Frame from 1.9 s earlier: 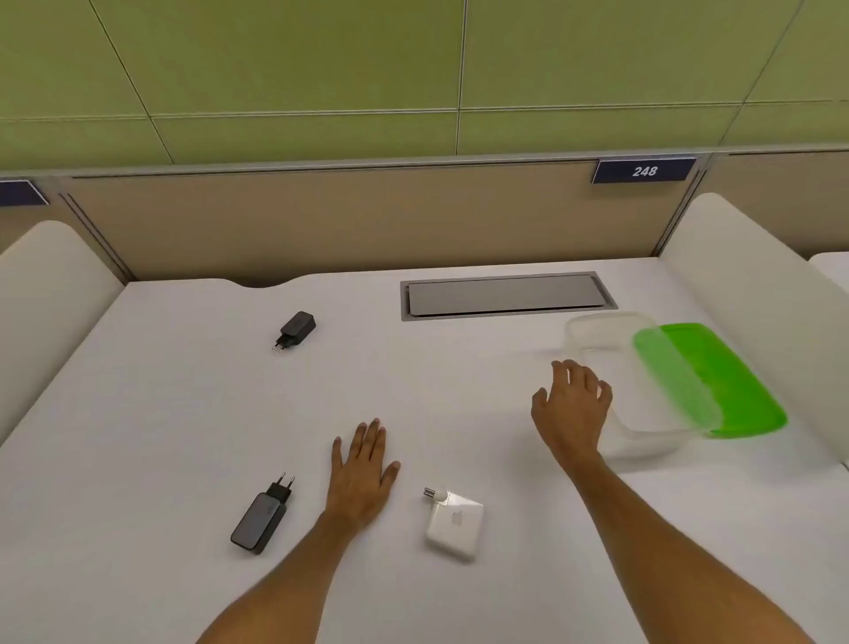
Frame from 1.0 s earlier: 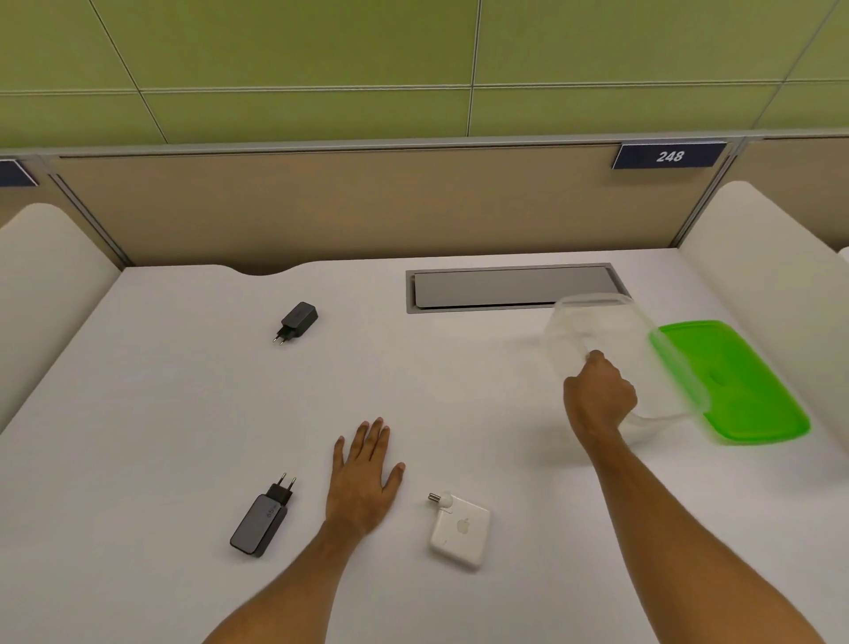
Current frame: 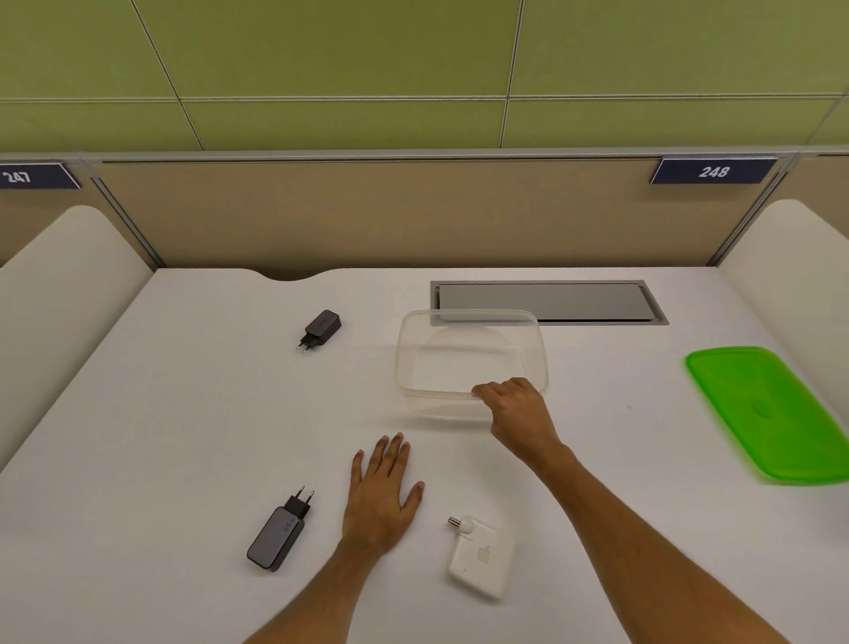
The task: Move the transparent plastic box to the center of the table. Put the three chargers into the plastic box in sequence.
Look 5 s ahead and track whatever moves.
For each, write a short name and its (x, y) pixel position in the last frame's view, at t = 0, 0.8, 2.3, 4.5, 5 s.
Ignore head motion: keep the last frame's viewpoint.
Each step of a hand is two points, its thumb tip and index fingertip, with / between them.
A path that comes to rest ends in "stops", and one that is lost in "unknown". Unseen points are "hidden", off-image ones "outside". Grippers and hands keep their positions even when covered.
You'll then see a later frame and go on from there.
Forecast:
white square charger: (483, 558) (483, 558) (442, 438) (492, 379) (492, 379)
gray and black charger: (277, 536) (277, 536) (277, 536) (277, 536) (263, 555)
right hand: (515, 417)/(482, 397) (463, 446)/(448, 419) (432, 465)/(442, 404) (294, 517)/(267, 488) (286, 535)/(272, 544)

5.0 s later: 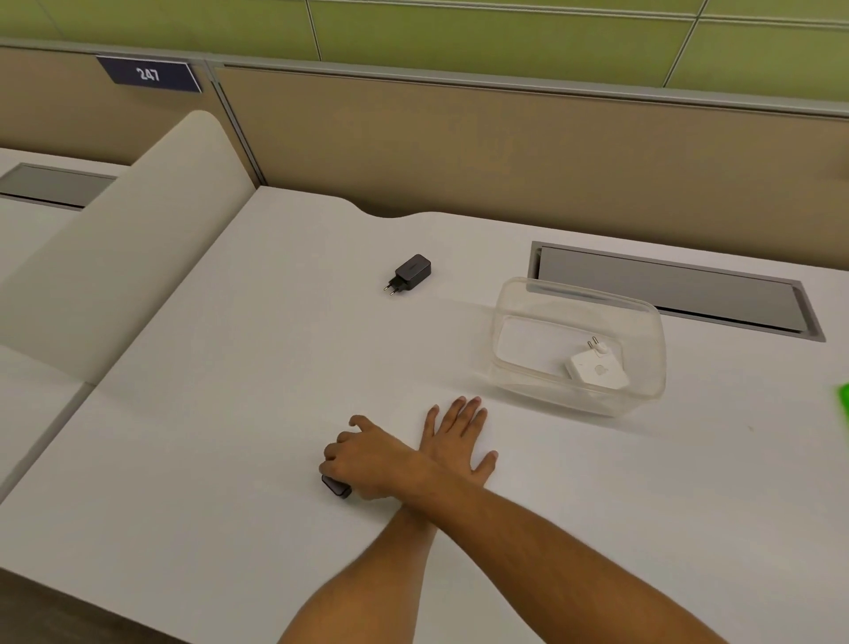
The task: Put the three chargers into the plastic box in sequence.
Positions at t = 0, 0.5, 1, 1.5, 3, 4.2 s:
gray and black charger: (337, 483) (394, 346) (508, 296) (527, 325) (542, 331) (542, 331)
dark gray charger: (411, 272) (411, 272) (411, 272) (411, 272) (405, 275) (436, 272)
right hand: (359, 470)/(346, 476) (419, 342)/(387, 331) (532, 307)/(514, 284) (541, 333)/(533, 321) (431, 294)/(409, 262) (465, 285)/(454, 261)

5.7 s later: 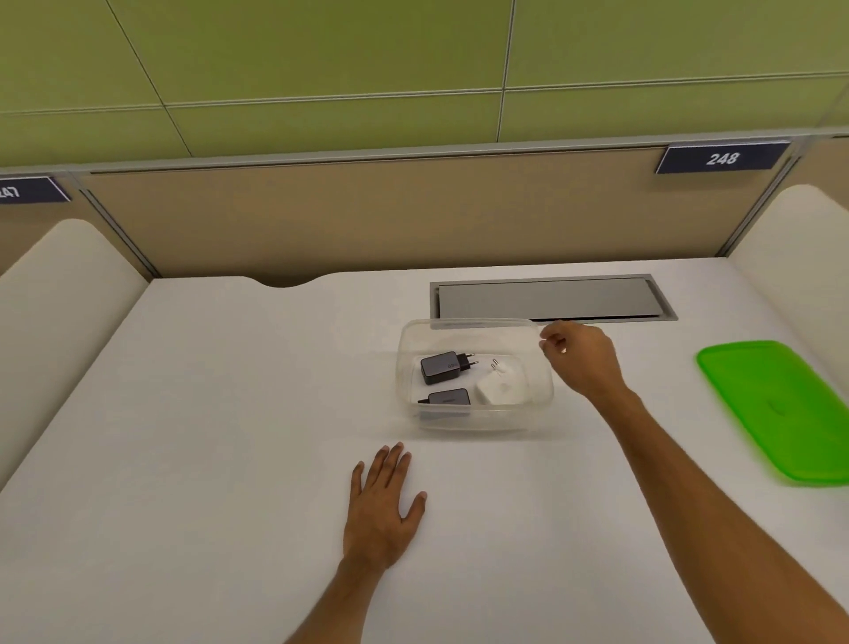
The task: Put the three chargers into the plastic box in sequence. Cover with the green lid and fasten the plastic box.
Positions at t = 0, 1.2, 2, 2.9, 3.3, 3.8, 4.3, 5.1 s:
green plastic lid: (781, 409) (818, 411) (689, 307) (485, 327) (478, 350) (475, 355) (478, 368) (479, 371)
left hand: (418, 492)/(407, 454) (426, 493)/(405, 455) (431, 426)/(405, 384) (406, 357)/(397, 355) (409, 373)/(394, 374) (412, 383)/(409, 386) (409, 400)/(402, 392) (411, 385)/(388, 386)
right hand: (548, 342)/(545, 339) (790, 477)/(792, 466) (746, 288)/(743, 284) (548, 307)/(549, 285) (526, 327)/(538, 313) (517, 334)/(537, 317) (514, 356)/(545, 355) (522, 358)/(551, 356)

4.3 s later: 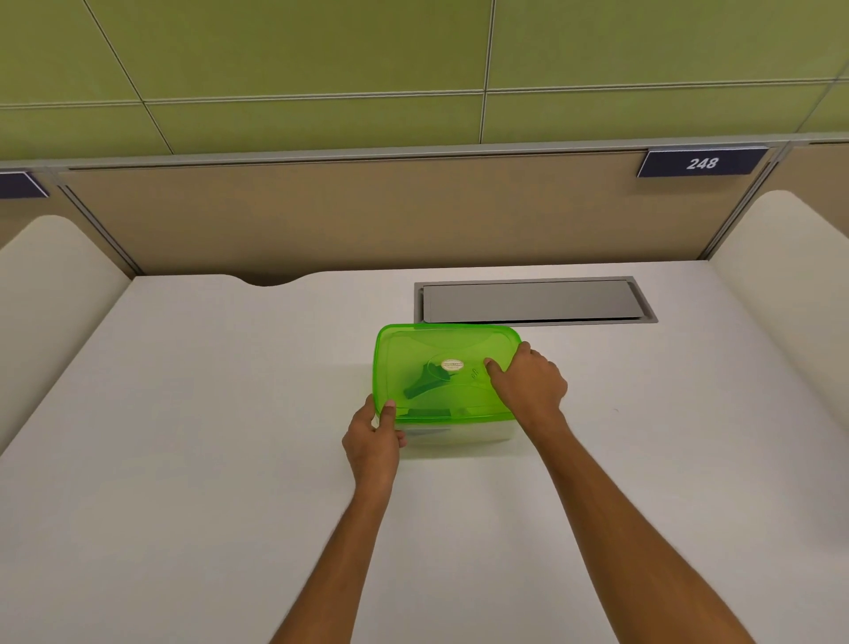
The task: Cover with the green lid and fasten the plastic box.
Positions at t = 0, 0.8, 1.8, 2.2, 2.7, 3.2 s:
left hand: (385, 401)/(379, 393) (388, 386)/(367, 387) (385, 324)/(379, 336) (389, 321)/(384, 335) (386, 325)/(385, 340) (390, 316)/(387, 340)
right hand: (490, 358)/(522, 357) (499, 360)/(529, 357) (498, 359)/(528, 364) (498, 359)/(528, 364) (498, 341)/(527, 352) (503, 325)/(506, 337)

